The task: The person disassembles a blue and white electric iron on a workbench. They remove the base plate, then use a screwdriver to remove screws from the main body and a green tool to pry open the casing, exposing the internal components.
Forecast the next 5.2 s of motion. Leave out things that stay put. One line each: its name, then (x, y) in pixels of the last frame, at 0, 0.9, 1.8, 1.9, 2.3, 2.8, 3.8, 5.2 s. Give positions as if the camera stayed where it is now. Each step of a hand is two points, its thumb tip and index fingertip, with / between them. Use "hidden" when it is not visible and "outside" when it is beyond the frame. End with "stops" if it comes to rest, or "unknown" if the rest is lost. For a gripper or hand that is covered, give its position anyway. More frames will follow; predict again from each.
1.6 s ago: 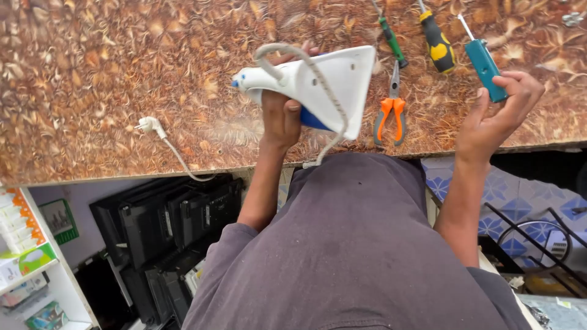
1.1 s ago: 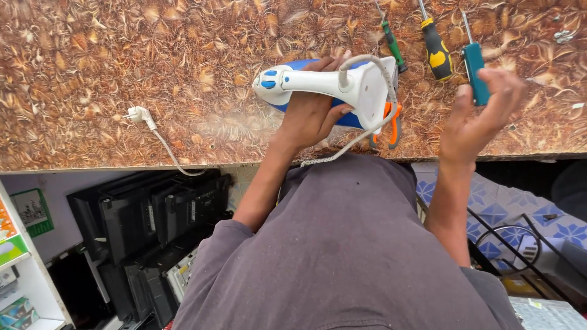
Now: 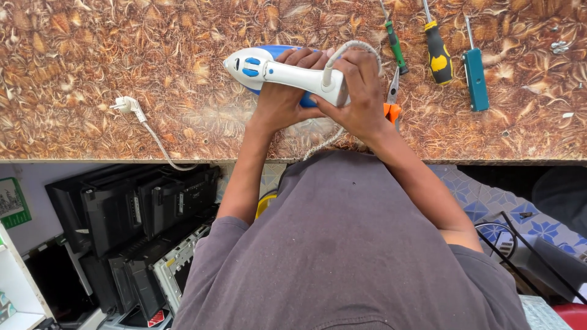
blue and white electric iron: (286, 75) (280, 77) (276, 70) (273, 65) (274, 46) (268, 47) stops
white triangular iron cover: (345, 89) (345, 94) (355, 107) (351, 104) (326, 97) (332, 82) (323, 85) (349, 97)
left hand: (334, 110)/(329, 55) (329, 120)/(322, 61) (314, 105)/(310, 50) (303, 94)/(305, 44) (287, 67)/(288, 23) (279, 66)/(270, 43) (323, 107)/(318, 89) (338, 114)/(340, 96)
right hand: (310, 94)/(334, 66) (309, 99)/(329, 71) (331, 105)/(350, 78) (326, 104)/(346, 78) (316, 94)/(332, 58) (332, 75)/(347, 41) (372, 61)/(368, 45) (391, 80)/(376, 71)

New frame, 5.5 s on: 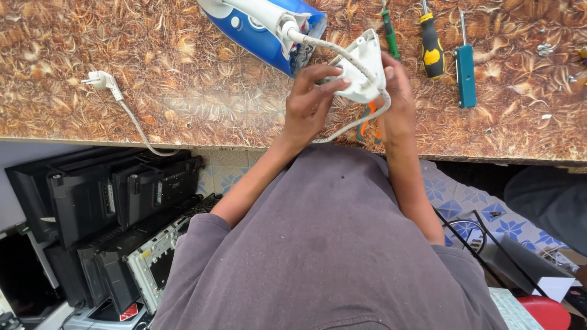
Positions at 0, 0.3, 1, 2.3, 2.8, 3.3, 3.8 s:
blue and white electric iron: (264, 24) (264, 24) (264, 24) (272, 26) (276, 26) (280, 28) (272, 21)
white triangular iron cover: (360, 68) (365, 71) (361, 68) (338, 77) (331, 70) (331, 70) (337, 92)
left hand: (335, 88)/(345, 81) (338, 94)/(356, 88) (331, 84)/(348, 75) (293, 39)/(273, 44) (280, 22)/(251, 28) (280, 18)/(251, 22) (296, 24)/(266, 26)
right hand: (391, 70)/(377, 52) (399, 50)/(356, 38) (370, 88)/(364, 59) (360, 101)/(364, 77) (359, 101)/(355, 86) (340, 109)/(341, 85) (329, 125)/(335, 124)

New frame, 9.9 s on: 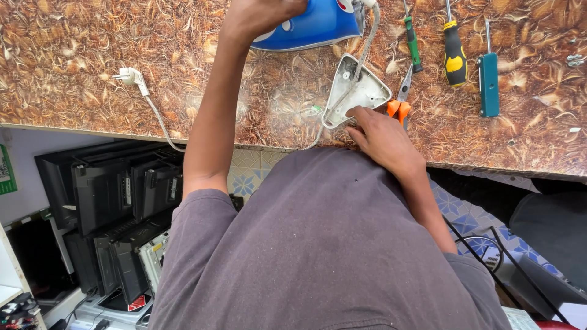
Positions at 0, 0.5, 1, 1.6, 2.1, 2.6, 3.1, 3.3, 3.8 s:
right hand: (349, 131)/(351, 119) (347, 131)/(355, 125) (347, 130)/(355, 125) (348, 129)/(364, 129) (347, 125)/(364, 126) (346, 126)/(363, 127) (346, 126)/(364, 127) (347, 124)/(365, 127) (346, 120)/(365, 123)

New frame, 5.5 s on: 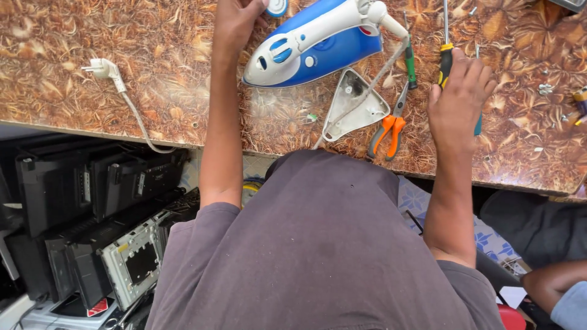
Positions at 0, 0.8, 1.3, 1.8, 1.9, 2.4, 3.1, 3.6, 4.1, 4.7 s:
yellow and black screwdriver: (446, 64) (423, 80) (368, 51) (328, 49) (319, 50) (310, 57) (314, 48) (317, 39) (342, 47) (491, 132)
left hand: (265, 1)/outside (267, 10)/(263, 4) (258, 7)/outside (259, 8)/outside (259, 9)/outside (306, 59)/(310, 14) (291, 59)/(309, 19) (308, 57)/(311, 20) (311, 52)/(315, 22) (337, 42)/(312, 17)
right hand: (434, 84)/(456, 54) (410, 79)/(453, 50) (353, 54)/(383, 28) (304, 56)/(352, 35) (292, 66)/(362, 45) (304, 73)/(344, 45) (320, 89)/(332, 33) (299, 56)/(345, 31) (335, 56)/(325, 57) (535, 144)/(539, 118)

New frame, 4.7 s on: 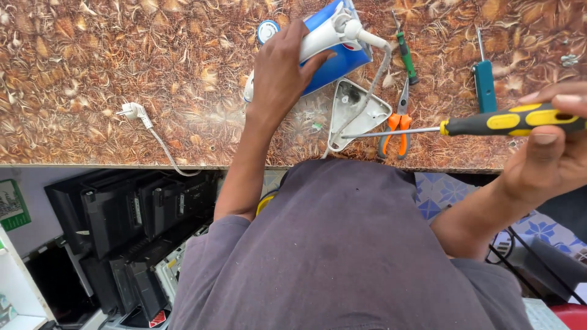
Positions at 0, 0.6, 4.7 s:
yellow and black screwdriver: (500, 123) (521, 139) hidden
left hand: (333, 54)/(306, 36) (316, 42)/(304, 39) unknown
right hand: (550, 130)/(555, 100) (570, 149)/(577, 131) unknown

